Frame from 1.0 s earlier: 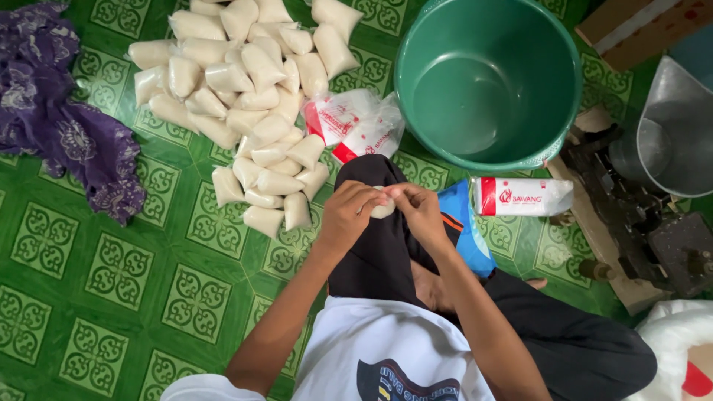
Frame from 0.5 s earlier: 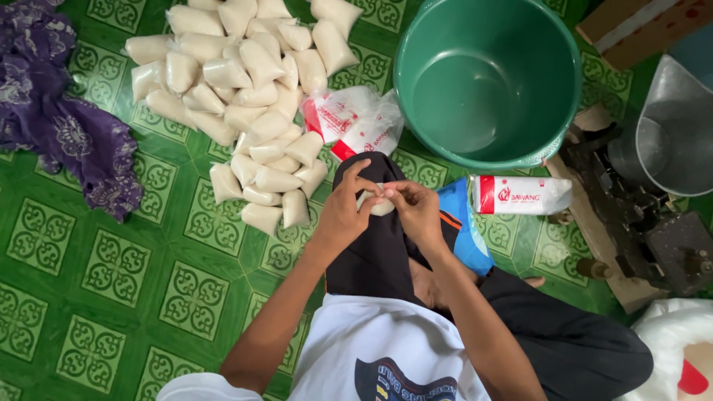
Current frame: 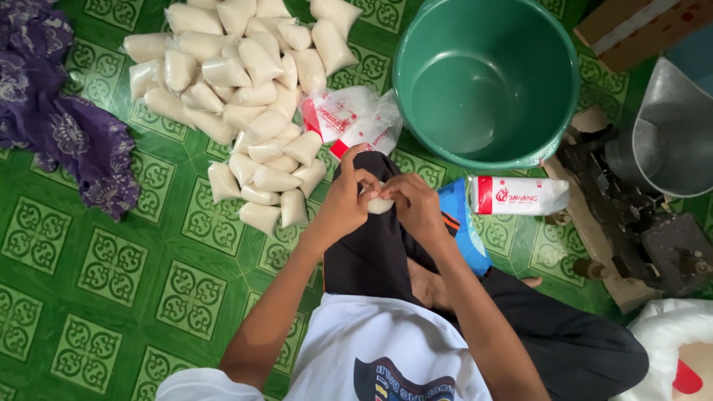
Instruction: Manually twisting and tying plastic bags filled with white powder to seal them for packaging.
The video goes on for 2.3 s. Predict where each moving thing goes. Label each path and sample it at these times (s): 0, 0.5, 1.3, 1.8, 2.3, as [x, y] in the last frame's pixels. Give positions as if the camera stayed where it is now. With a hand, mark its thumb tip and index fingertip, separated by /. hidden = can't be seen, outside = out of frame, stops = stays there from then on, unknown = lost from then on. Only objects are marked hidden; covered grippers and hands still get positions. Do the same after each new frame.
left hand: [374, 192]/[365, 143] [372, 189]/[369, 159] [376, 193]/[374, 193] [364, 185]/[367, 184] [362, 175]/[361, 177]
right hand: [386, 188]/[383, 193] [383, 194]/[387, 194] [378, 198]/[385, 206] [383, 194]/[382, 200] [368, 212]/[389, 189]

